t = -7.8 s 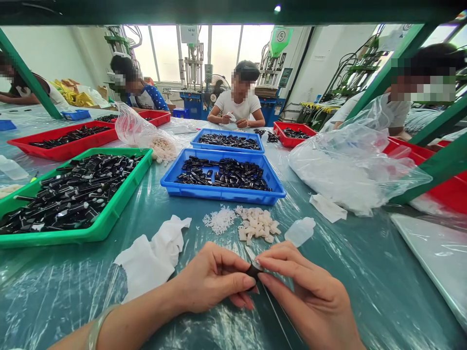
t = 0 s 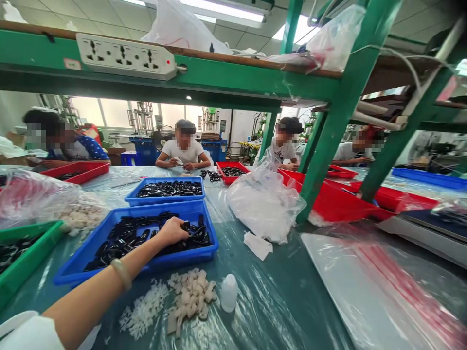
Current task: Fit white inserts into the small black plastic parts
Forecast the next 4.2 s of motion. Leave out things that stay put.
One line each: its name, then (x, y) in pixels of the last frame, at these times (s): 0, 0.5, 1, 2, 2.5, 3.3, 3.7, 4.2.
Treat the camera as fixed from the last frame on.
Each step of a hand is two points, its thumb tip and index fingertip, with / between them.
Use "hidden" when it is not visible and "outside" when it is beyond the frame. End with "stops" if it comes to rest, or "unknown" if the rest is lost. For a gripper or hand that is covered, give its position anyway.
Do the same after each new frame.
handful of black plastic parts: (187, 228) (163, 213) (127, 287) outside outside outside stops
left hand: (190, 231)/(188, 228) (171, 214)/(170, 214) (139, 295)/(144, 281) outside outside (136, 342)/outside outside outside

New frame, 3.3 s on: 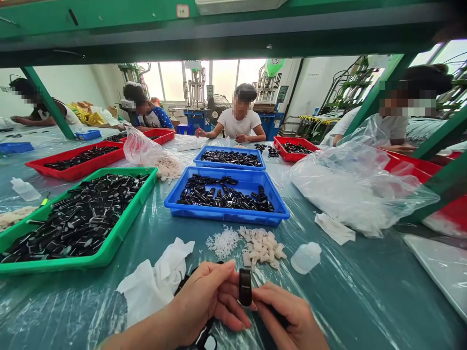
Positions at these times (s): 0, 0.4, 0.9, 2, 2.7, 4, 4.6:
small black plastic part: (245, 287) (247, 291) (247, 290) (264, 327) (266, 327) (267, 335) (266, 334)
translucent glue bottle: (306, 258) (306, 258) (307, 255) (286, 291) (284, 297) (288, 300) (289, 303)
left hand: (238, 258)/(253, 289) (241, 264)/(255, 296) (244, 270)/(251, 297) (274, 345)/outside (276, 346)/outside outside outside
right hand: (257, 300)/(245, 303) (278, 286)/(266, 277) (296, 256)/(309, 232) (301, 278)/(273, 260) (305, 281)/(272, 270) (305, 282)/(274, 278) (304, 283)/(275, 279)

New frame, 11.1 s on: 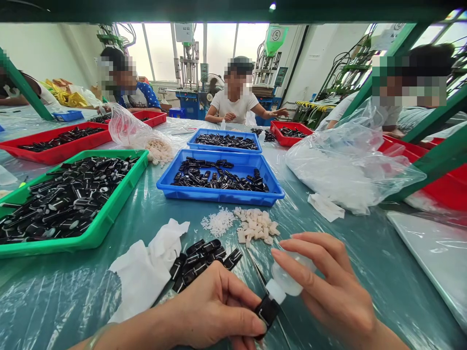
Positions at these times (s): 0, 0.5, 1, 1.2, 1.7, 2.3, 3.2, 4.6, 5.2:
small black plastic part: (266, 312) (266, 312) (260, 309) (255, 292) (252, 280) (256, 284) (258, 298) (252, 288) (251, 291)
translucent glue bottle: (287, 277) (286, 275) (302, 232) stops
off-white insert block: hidden hidden hidden hidden hidden (267, 237) (269, 270) hidden hidden
left hand: (272, 328)/(264, 336) (270, 330)/(272, 334) (270, 328)/(273, 306) (266, 312)/(266, 301) (259, 289)/(263, 290) (263, 289)/(265, 294) (270, 318)/(269, 301) (259, 306)/(262, 312) (257, 307)/(264, 315)
right hand: (298, 259)/(275, 258) (296, 255)/(273, 249) (287, 235)/(289, 230) (288, 231)/(294, 218) (274, 244)/(266, 246) (272, 242)/(269, 248) (276, 271)/(271, 278) (261, 289)/(245, 288) (258, 288)/(249, 297)

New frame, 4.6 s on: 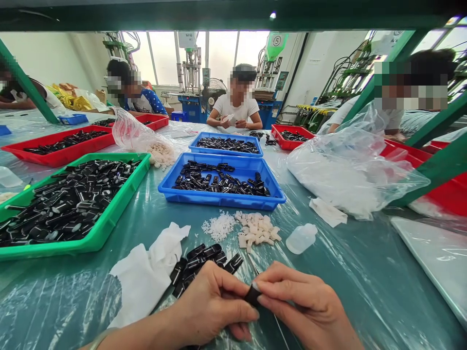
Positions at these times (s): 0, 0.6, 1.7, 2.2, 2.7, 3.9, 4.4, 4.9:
small black plastic part: (252, 296) (252, 298) (255, 311) (253, 309) (252, 306) (248, 298) stops
left hand: (260, 314)/(263, 321) (258, 315)/(265, 323) (261, 341)/(255, 320) (259, 333)/(252, 318) (262, 332)/(246, 322) (257, 316)/(255, 311) (256, 315)/(255, 313) (256, 312)/(260, 312)
right hand: (261, 296)/(246, 295) (259, 295)/(250, 304) (232, 237)/(228, 245) (232, 232)/(231, 239) (237, 236)/(232, 241) (261, 289)/(250, 299) (261, 293)/(250, 299) (259, 292)/(244, 293)

